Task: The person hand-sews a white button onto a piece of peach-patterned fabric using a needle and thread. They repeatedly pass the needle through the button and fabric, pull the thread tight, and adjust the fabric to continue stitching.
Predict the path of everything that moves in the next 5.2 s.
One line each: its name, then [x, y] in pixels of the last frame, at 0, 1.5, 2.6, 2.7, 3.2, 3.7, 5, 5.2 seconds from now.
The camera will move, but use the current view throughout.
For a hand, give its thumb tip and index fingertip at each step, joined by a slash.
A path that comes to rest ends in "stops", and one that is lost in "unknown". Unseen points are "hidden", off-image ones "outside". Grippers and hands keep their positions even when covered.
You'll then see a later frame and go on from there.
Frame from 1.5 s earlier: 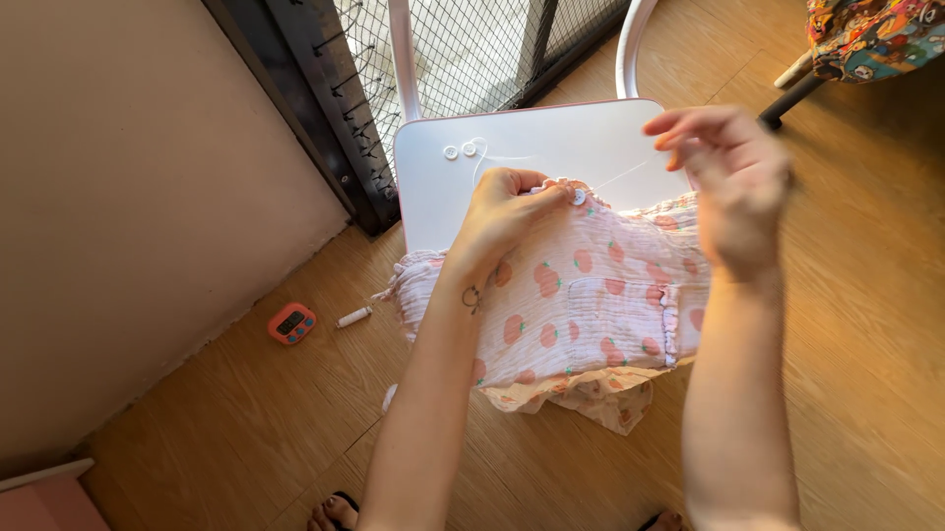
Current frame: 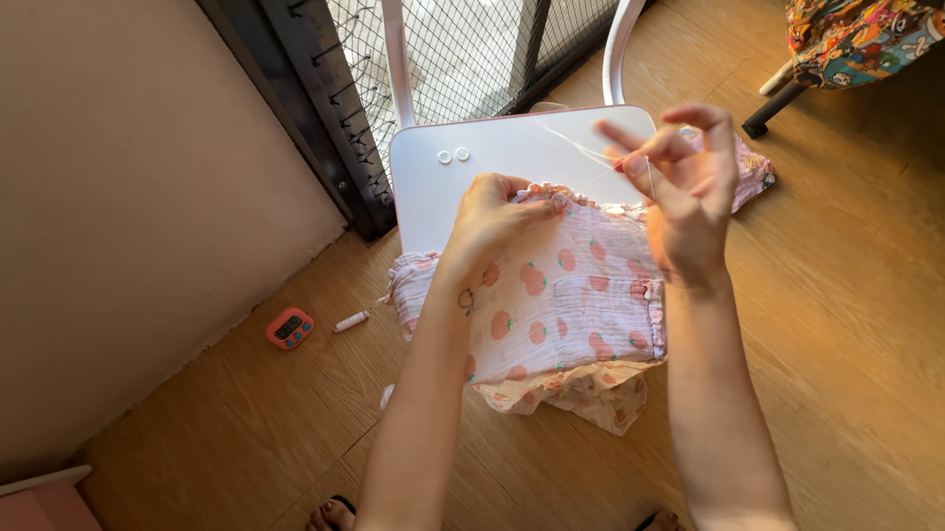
peach-patterned garment: [569, 288] [572, 295] [562, 293] [562, 290] [579, 271] [571, 272] [557, 289] [557, 289]
white button: [567, 205] [564, 210] [564, 203] [562, 201] [514, 162] [510, 162] [541, 185] [542, 183]
sewing needle with white thread: [614, 159] [799, 199] [573, 196] [588, 197] [837, 235] hidden [553, 180] [550, 179]
left hand: [560, 206]/[553, 200] [560, 217]/[551, 215] [559, 200]/[559, 206] [557, 197]/[559, 203] [510, 157]/[509, 165] [506, 156]/[500, 168] [529, 176]/[530, 185] [530, 178]/[531, 182]
right hand: [627, 157]/[670, 113] [831, 186]/[822, 186] [585, 195]/[583, 195] [615, 183]/[607, 201] [918, 194]/[911, 222] outside [563, 175]/[564, 156] [561, 178]/[563, 158]

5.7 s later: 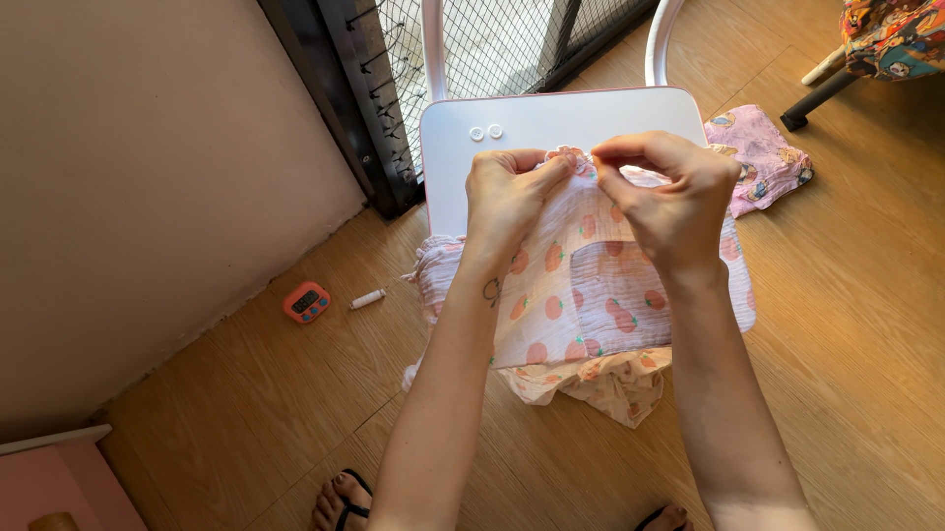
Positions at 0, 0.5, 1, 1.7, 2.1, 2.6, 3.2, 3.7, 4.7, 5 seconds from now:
peach-patterned garment: [588, 273] [582, 277] [593, 285] [595, 286] [596, 292] [588, 299] stops
white button: [580, 165] [586, 168] [591, 177] [599, 190] [597, 215] [600, 202] [605, 203] [617, 206] [592, 221] [589, 222]
sewing needle with white thread: [591, 159] [610, 170] [627, 179] [770, 84] [700, 122] [603, 174] [623, 156] [638, 94] [609, 128] [629, 118]
left hand: [570, 157]/[567, 161] [582, 161]/[585, 161] [604, 182]/[609, 157] [596, 184]/[602, 173] [597, 210]/[604, 209] [603, 193]/[624, 143] [606, 197]/[608, 139] [604, 197]/[582, 163] [589, 227]/[575, 196] [581, 233]/[568, 217]
right hand: [601, 161]/[603, 143] [629, 137]/[623, 107] [628, 191]/[609, 169] [829, 52]/[817, 63] unknown

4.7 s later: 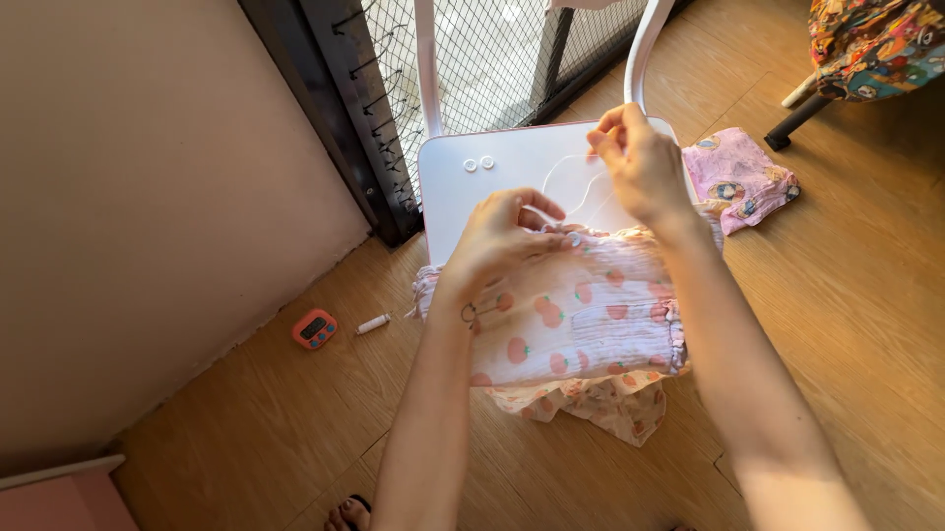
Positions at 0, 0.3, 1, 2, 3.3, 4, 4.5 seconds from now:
sewing needle with white thread: [588, 152] [604, 143] [573, 213] [579, 215] stops
left hand: [571, 245]/[558, 216] [565, 251]/[553, 236] [571, 235]/[571, 234] stops
right hand: [590, 137]/[602, 135] [611, 128]/[623, 125] [592, 221]/[584, 215] [598, 226]/[590, 220] [592, 225]/[586, 221] [596, 223]/[591, 220] [600, 220]/[594, 219]

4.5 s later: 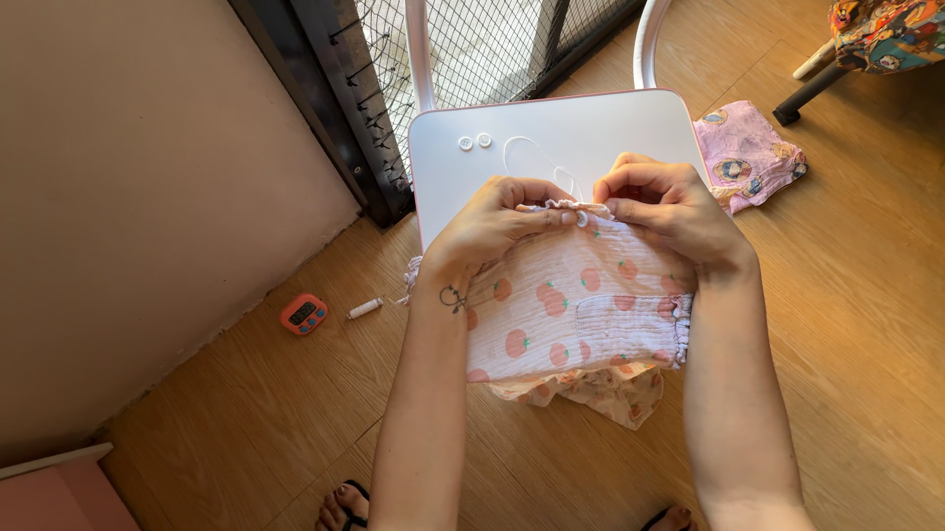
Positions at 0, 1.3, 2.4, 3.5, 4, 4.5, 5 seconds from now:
left hand: [572, 218]/[576, 217] [575, 200]/[577, 198] [578, 199]/[582, 202] [577, 205]/[581, 207] [575, 207]/[579, 209] [573, 211]/[579, 211] [570, 204]/[580, 207]
right hand: [607, 206]/[600, 204] [609, 190]/[598, 189] [607, 194]/[596, 183] [604, 200]/[597, 188] stops

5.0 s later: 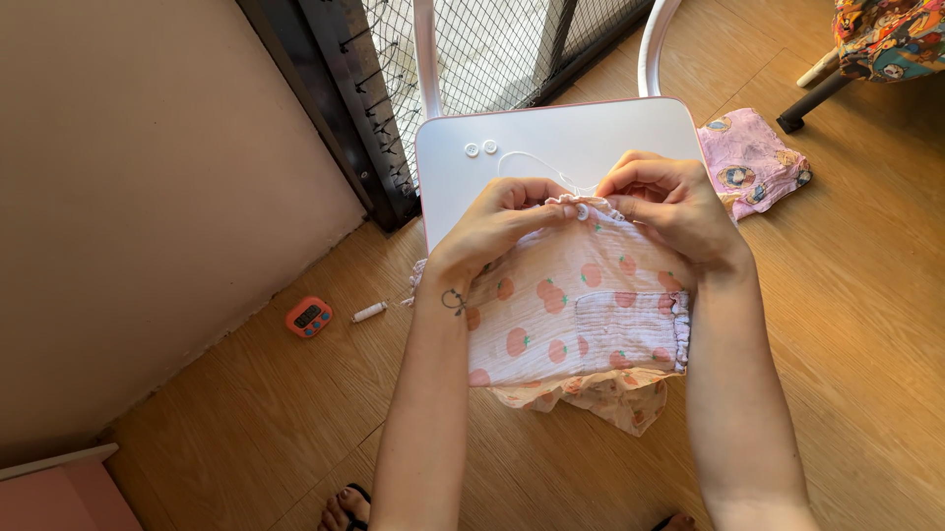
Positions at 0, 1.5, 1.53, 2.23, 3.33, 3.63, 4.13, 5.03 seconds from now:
peach-patterned garment: [573, 302] [581, 305] [582, 306] [613, 173] [574, 269] [580, 272] [586, 278] [587, 274]
white button: [582, 212] [601, 217] [603, 221] hidden [577, 195] [579, 198] [580, 196] [582, 191]
sewing needle with white thread: [591, 192] [619, 181] [625, 176] hidden [596, 161] [593, 146] [595, 132] [592, 174]
left hand: [571, 210]/[581, 214] [574, 210]/[570, 185] [576, 216]/[574, 189] outside [568, 199]/[573, 185] [570, 200]/[573, 189] [582, 202]/[579, 192] [569, 191]/[573, 180]
right hand: [610, 204]/[601, 197] [631, 173]/[623, 174] [637, 168]/[628, 165] outside [618, 150]/[610, 153] [606, 141]/[602, 143] [607, 133]/[609, 133] [609, 179]/[597, 180]

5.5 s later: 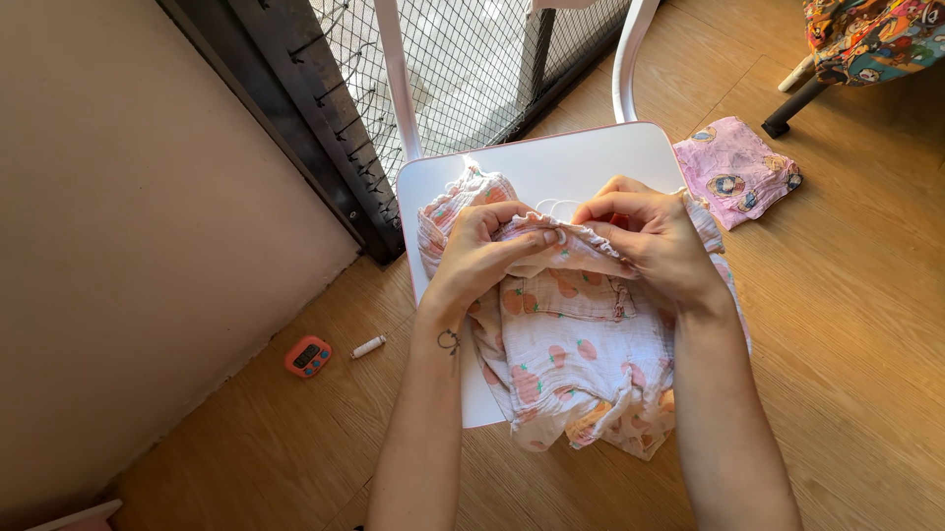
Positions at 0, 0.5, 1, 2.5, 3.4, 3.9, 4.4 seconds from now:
left hand: [550, 238]/[555, 229] [550, 238]/[555, 230] [553, 241]/[558, 232] [557, 247]/[555, 229] [560, 247]/[560, 219] [563, 258]/[566, 229] [562, 250]/[558, 224]

